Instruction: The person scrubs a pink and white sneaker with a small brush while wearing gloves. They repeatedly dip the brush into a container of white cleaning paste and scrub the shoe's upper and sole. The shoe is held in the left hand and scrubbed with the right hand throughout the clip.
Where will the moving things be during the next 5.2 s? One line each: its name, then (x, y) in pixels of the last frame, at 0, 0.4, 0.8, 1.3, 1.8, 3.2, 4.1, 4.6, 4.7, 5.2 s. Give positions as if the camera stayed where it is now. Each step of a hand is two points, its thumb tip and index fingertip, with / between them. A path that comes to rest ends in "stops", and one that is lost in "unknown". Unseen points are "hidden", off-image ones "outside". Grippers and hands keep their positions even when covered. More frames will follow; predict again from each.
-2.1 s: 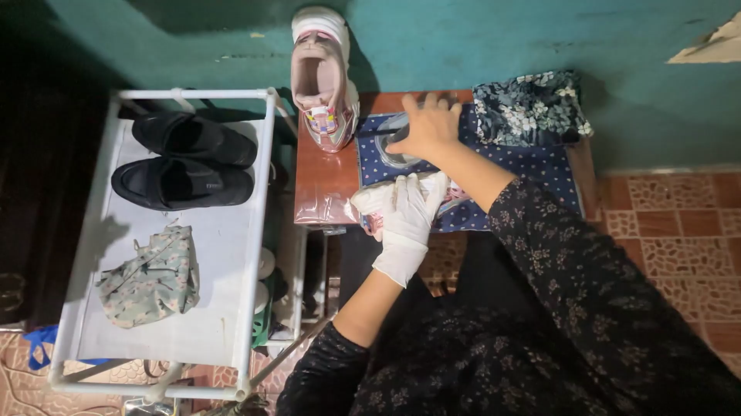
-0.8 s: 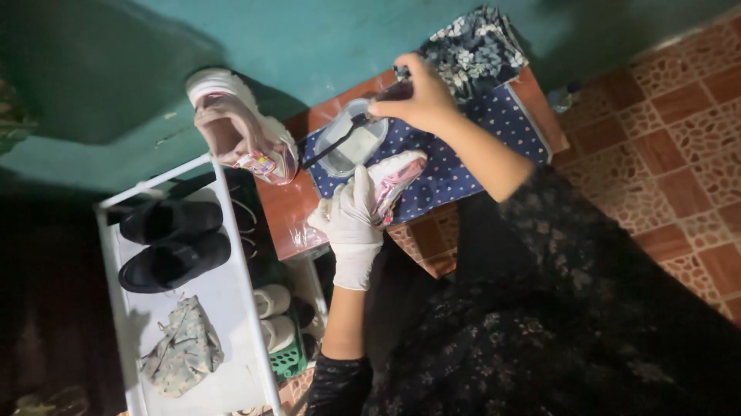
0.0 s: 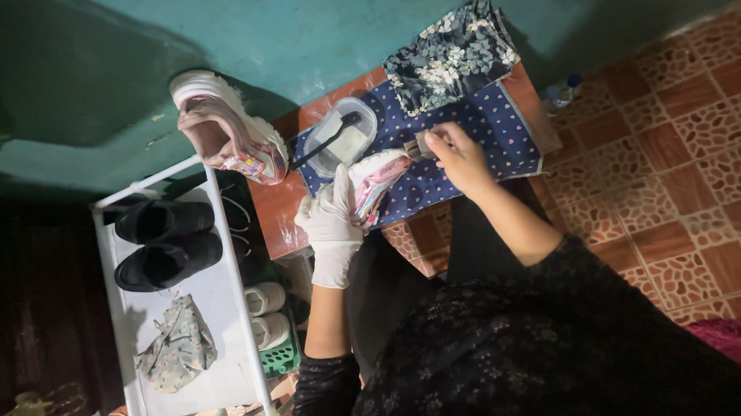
small brown scrubbing brush: (425, 144) (423, 148) (425, 146) (420, 144) (418, 142) (415, 136) (416, 140) (406, 144) stops
left hand: (365, 232)/(339, 170) (347, 181)/(349, 171) (343, 182)/(350, 175) (363, 203)/(343, 176) (352, 186)/(347, 171) (363, 231)/(333, 169) (365, 226)/(335, 167) (367, 232)/(338, 170) (363, 213)/(334, 170) (369, 209)/(340, 167)
right hand: (424, 135)/(429, 132) (430, 152)/(429, 121) (429, 156)/(426, 125) (422, 154)/(421, 127) (422, 152)/(419, 125) (419, 142)/(420, 120) (411, 142)/(424, 121) (400, 150)/(410, 125) (410, 142)/(416, 124) (406, 149)/(410, 126)

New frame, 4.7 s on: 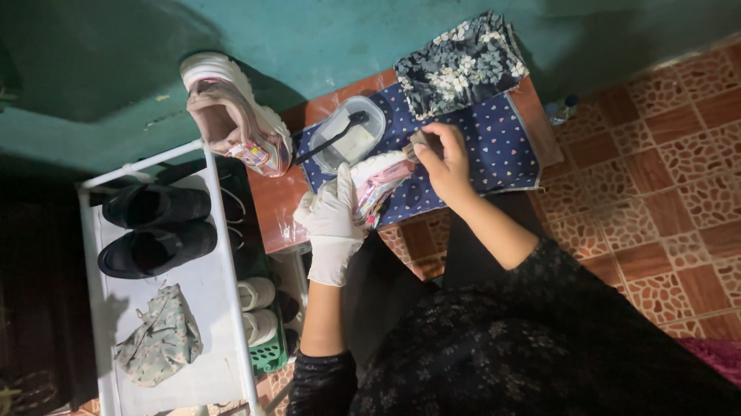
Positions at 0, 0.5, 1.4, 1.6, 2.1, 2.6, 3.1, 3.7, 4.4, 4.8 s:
small brown scrubbing brush: (420, 143) (417, 146) (418, 134) (414, 133) (410, 127) (419, 123) (421, 128) (417, 122) (419, 129) (415, 120)
left hand: (365, 213)/(338, 168) (370, 209)/(344, 165) (362, 220)/(343, 166) (371, 221)/(340, 165) stops
right hand: (418, 145)/(426, 128) (415, 151)/(421, 129) (414, 140)/(420, 122) (410, 139)/(417, 119) (408, 133)/(413, 112) (416, 127)/(425, 108) (416, 133)/(426, 114) (415, 125)/(424, 107) (413, 133)/(419, 117) (412, 118)/(419, 102)

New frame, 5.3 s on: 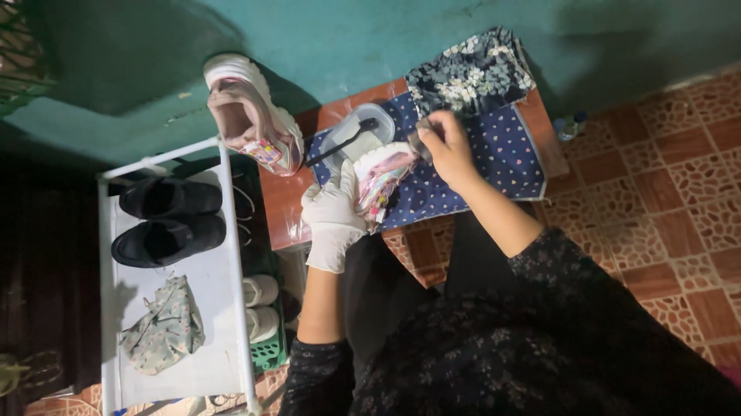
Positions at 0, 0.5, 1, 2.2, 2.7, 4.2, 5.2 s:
left hand: (373, 227)/(345, 164) (375, 227)/(345, 163) (375, 227)/(344, 163) (376, 226)/(346, 166) (377, 228)/(344, 164) (376, 213)/(345, 160) (373, 209)/(344, 159)
right hand: (418, 132)/(424, 120) (415, 142)/(425, 126) (416, 141)/(427, 124) (422, 142)/(432, 123) (421, 142)/(433, 123) (425, 143)/(426, 119) (425, 151)/(425, 125)

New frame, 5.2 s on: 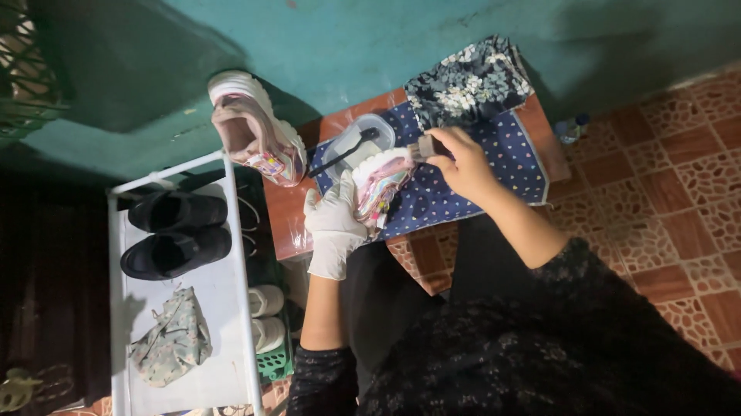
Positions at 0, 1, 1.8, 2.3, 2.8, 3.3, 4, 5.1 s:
pink and white sneaker: (366, 190) (366, 186) (367, 195) (361, 229) (357, 232) (379, 200) (373, 194) (376, 194)
small brown scrubbing brush: (424, 147) (418, 149) (460, 140) (495, 138) (495, 143) (484, 154) (448, 163) (421, 178)
left hand: (376, 215)/(347, 166) (381, 220)/(349, 171) (356, 218)/(344, 172) (347, 239)/(338, 194) (349, 237)/(340, 193) (353, 188)/(344, 145) (370, 220)/(344, 168) (380, 200)/(358, 167)
right hand: (427, 157)/(426, 131) (420, 163)/(418, 137) (463, 150)/(472, 121) (495, 148)/(510, 115) (499, 154)/(514, 120) (481, 165)/(496, 132) (451, 175)/(450, 145) (405, 198)/(415, 154)

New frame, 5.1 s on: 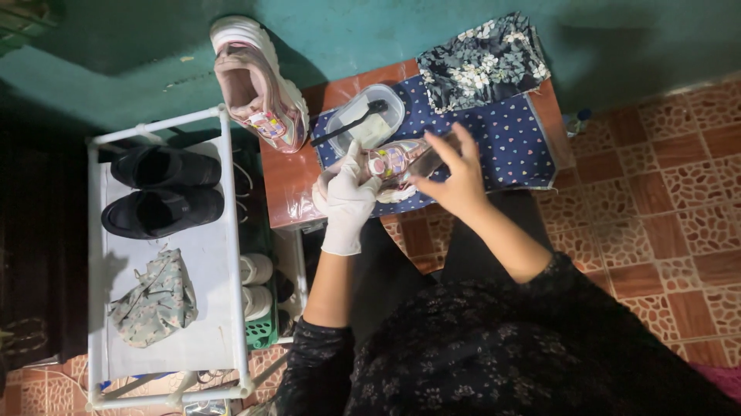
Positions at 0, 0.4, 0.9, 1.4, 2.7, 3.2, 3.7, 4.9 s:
pink and white sneaker: (379, 173) (384, 164) (385, 165) (385, 162) (388, 160) (387, 163) stops
small brown scrubbing brush: (428, 159) (424, 156) (418, 169) (445, 135) (446, 127) (427, 132) (417, 127) (411, 137)
left hand: (382, 179)/(362, 143) (387, 181)/(360, 142) (384, 177)/(358, 137) (377, 182)/(360, 146) (397, 170)/(377, 136) (398, 189)/(377, 135) (393, 186)/(376, 137) (392, 187)/(369, 131)
right hand: (409, 179)/(424, 134) (415, 178)/(426, 128) (411, 195)/(411, 145) (436, 159)/(455, 107) (430, 152)/(467, 106) (416, 155)/(436, 102) (404, 152)/(420, 93) (419, 185)/(400, 138)

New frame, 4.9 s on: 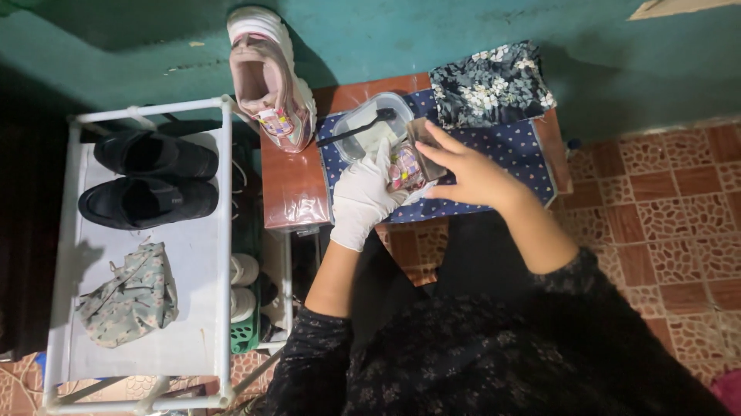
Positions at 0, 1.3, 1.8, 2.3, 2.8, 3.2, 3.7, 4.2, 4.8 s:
small brown scrubbing brush: (427, 148) (420, 156) (416, 141) (439, 137) (437, 149) (445, 153) (445, 157) (427, 176) (418, 168)
right hand: (430, 196)/(416, 148) (429, 183)/(417, 150) (421, 172)/(411, 135) (434, 168)/(435, 132) (440, 176)/(437, 142) (437, 180)/(440, 148) (444, 184)/(445, 153) (432, 207)/(425, 178) (421, 201)/(416, 168)

